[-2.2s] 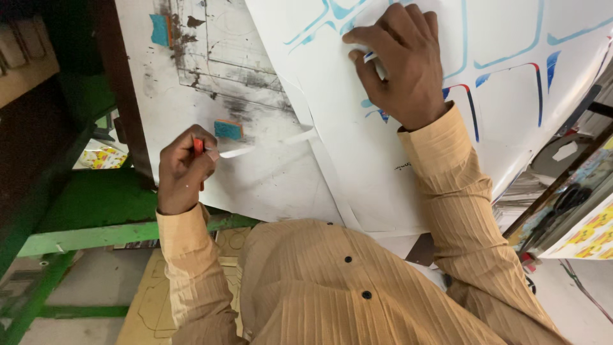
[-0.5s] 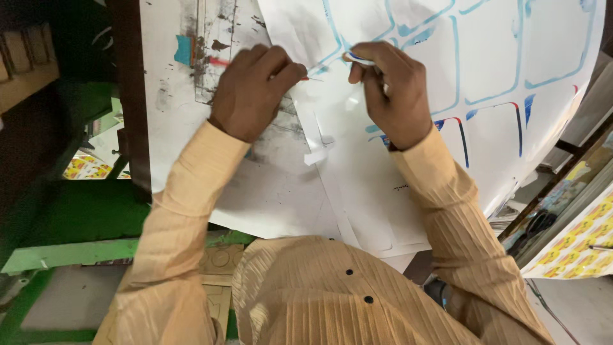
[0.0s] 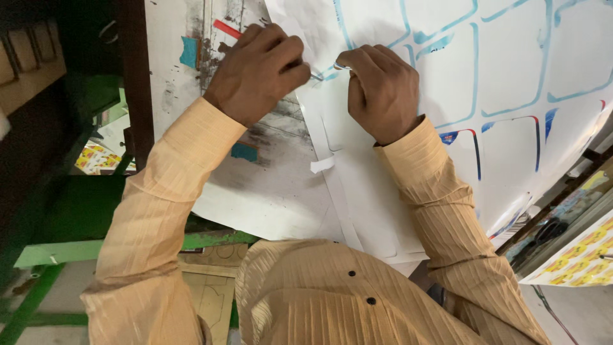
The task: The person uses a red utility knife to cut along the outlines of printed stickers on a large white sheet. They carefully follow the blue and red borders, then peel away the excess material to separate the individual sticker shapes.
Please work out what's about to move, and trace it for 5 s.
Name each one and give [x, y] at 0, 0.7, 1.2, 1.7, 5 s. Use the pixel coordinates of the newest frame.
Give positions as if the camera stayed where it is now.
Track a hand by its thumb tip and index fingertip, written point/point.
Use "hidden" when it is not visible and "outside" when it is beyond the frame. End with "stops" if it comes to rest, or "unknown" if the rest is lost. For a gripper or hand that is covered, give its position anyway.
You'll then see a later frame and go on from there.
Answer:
red utility knife: [263, 50] [243, 99] [258, 69] [266, 89] outside
large white sticker sheet with blue outlines: [445, 105] [446, 109] [449, 111] [448, 107] [428, 242]
long white paper strip: [322, 164] [322, 164] [322, 164] [322, 164] [215, 283]
left hand: [289, 77]/[294, 74] [260, 98]/[266, 84] [290, 78]/[298, 68] [303, 104]/[313, 74] outside
right hand: [361, 69]/[344, 63] [360, 62]/[344, 53] [359, 62]/[345, 52] [356, 65]/[339, 52] [286, 247]/[267, 202]

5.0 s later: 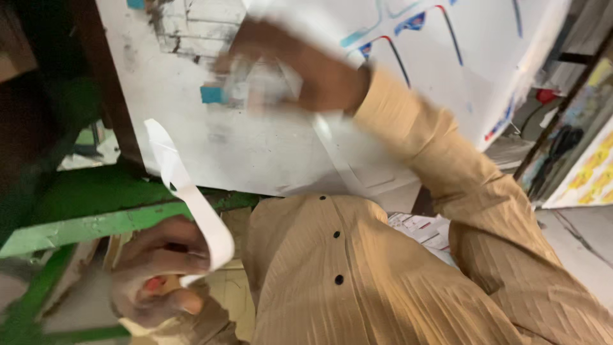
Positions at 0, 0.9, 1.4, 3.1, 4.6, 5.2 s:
red utility knife: [153, 284] [209, 233] [240, 227] hidden [233, 93] [252, 164]
large white sticker sheet with blue outlines: [421, 62] [421, 62] [421, 62] [421, 62] [467, 40] [354, 53]
long white paper strip: [196, 204] [264, 224] [289, 222] hidden hidden hidden
left hand: [192, 300]/[201, 264] [240, 218]/[228, 193] [269, 208]/[272, 192] [253, 115]/[252, 109] [266, 88]/[264, 83] [268, 152]/[260, 153]
right hand: [258, 140]/[220, 79] [286, 216]/[259, 209] [277, 234]/[283, 199] [579, 136]/[544, 126] unknown

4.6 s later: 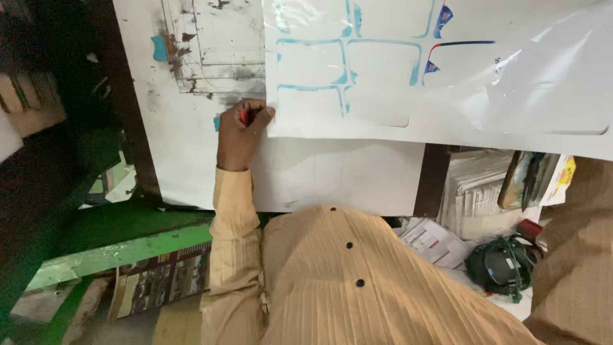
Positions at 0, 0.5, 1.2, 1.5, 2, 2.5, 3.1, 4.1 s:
red utility knife: [243, 116] [263, 178] [296, 143] [302, 125] [296, 103] [286, 96] [290, 130] [302, 147]
large white sticker sheet with blue outlines: [431, 53] [342, 74] [332, 92] [334, 97] [332, 99] [329, 97] [331, 93] [331, 90]
left hand: [272, 109]/[269, 107] [276, 166]/[269, 167] [312, 148]/[321, 130] [325, 142]/[327, 137] [320, 128]/[318, 126] [297, 112]/[296, 112] [298, 134]/[300, 127] [305, 152]/[302, 145]

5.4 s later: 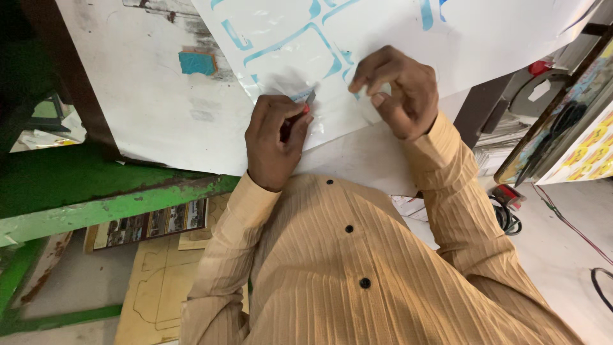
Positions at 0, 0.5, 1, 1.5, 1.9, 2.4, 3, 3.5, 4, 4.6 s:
red utility knife: [305, 109] [247, 109] [273, 114] [266, 118] [247, 113] [243, 120] [237, 135] [275, 115] [268, 99] [266, 130]
large white sticker sheet with blue outlines: [369, 34] [369, 34] [372, 26] [366, 41] [361, 44] [359, 41] [360, 46] [359, 58] [354, 60] [356, 62]
light blue sticker sliver: [356, 91] [372, 96] [372, 67] [314, 71] hidden hidden hidden hidden [330, 99] [341, 101]
left hand: [307, 116]/[301, 107] [253, 115]/[245, 92] [274, 121]/[275, 99] [266, 123]/[271, 106] [279, 115]/[287, 103] [274, 118]/[281, 106] [267, 141]/[277, 130] [301, 131]/[311, 123] [291, 125]/[290, 124] [295, 146]/[313, 117]
right hand: [381, 93]/[378, 91] [391, 72]/[387, 72] [387, 76]/[389, 71] [318, 107]/[312, 80] [312, 90]/[306, 69] [311, 90]/[306, 68] [340, 106]/[328, 96] [346, 123]/[349, 112] [323, 138]/[321, 103] [352, 121]/[337, 102]

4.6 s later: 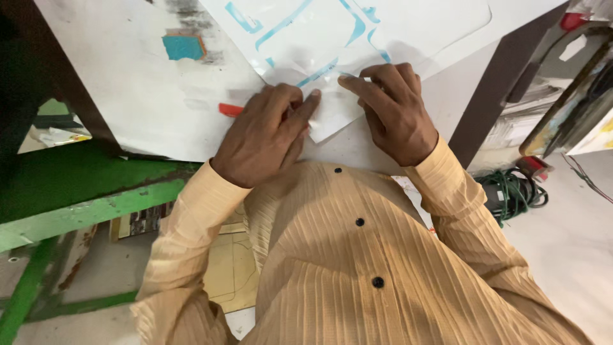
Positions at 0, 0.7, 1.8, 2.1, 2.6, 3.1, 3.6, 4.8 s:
red utility knife: [266, 115] [290, 94] [307, 89] [319, 83] [324, 102] [270, 151] [161, 136] [293, 163]
large white sticker sheet with blue outlines: [364, 27] [362, 28] [356, 4] [355, 2] [357, 9] [354, 13] [364, 8] outside
light blue sticker sliver: [349, 76] [341, 69] [463, 14] outside [418, 16] [415, 18] [415, 26] [409, 129]
short white paper strip: hidden hidden hidden hidden hidden [308, 138] [231, 107] hidden
left hand: [300, 130]/[317, 97] [328, 107]/[331, 99] [342, 94]/[356, 80] [357, 91]/[369, 79] [368, 122]/[378, 94] [287, 152]/[287, 140] [174, 104]/[167, 103] [326, 162]/[335, 118]
right hand: [363, 98]/[344, 77] [374, 94]/[349, 72] [460, 49]/[467, 17] [405, 77]/[447, 6] [390, 90]/[419, 25] [389, 84]/[413, 28] [385, 80]/[403, 32] [376, 106]/[388, 106]

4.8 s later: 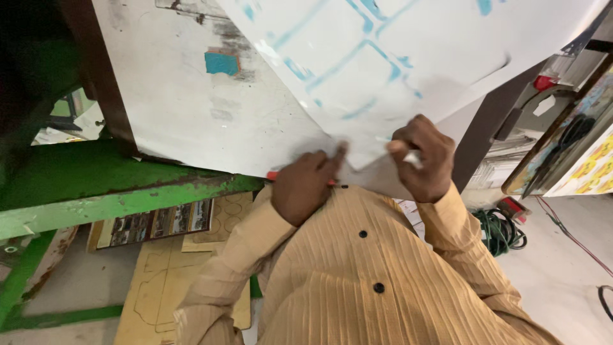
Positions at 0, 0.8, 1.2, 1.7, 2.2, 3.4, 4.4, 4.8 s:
red utility knife: [302, 179] [334, 151] [344, 150] [318, 163] [302, 111] [308, 192] [332, 117] [330, 117]
large white sticker sheet with blue outlines: [383, 43] [395, 68] [391, 69] [388, 66] [386, 70] [385, 64] [399, 68] [396, 71]
left hand: [331, 182]/[344, 141] [333, 156]/[336, 139] [347, 151]/[348, 136] [326, 168]/[328, 154] [332, 132]/[346, 122] [344, 217]/[347, 175] [324, 121]/[335, 105] [326, 121]/[335, 110]
right hand: [382, 134]/[393, 135] [385, 126]/[391, 108] [374, 133]/[373, 103] [374, 129]/[370, 96] [375, 131]/[366, 94] [366, 170]/[368, 127] [368, 137]/[371, 99] [357, 133]/[364, 88]

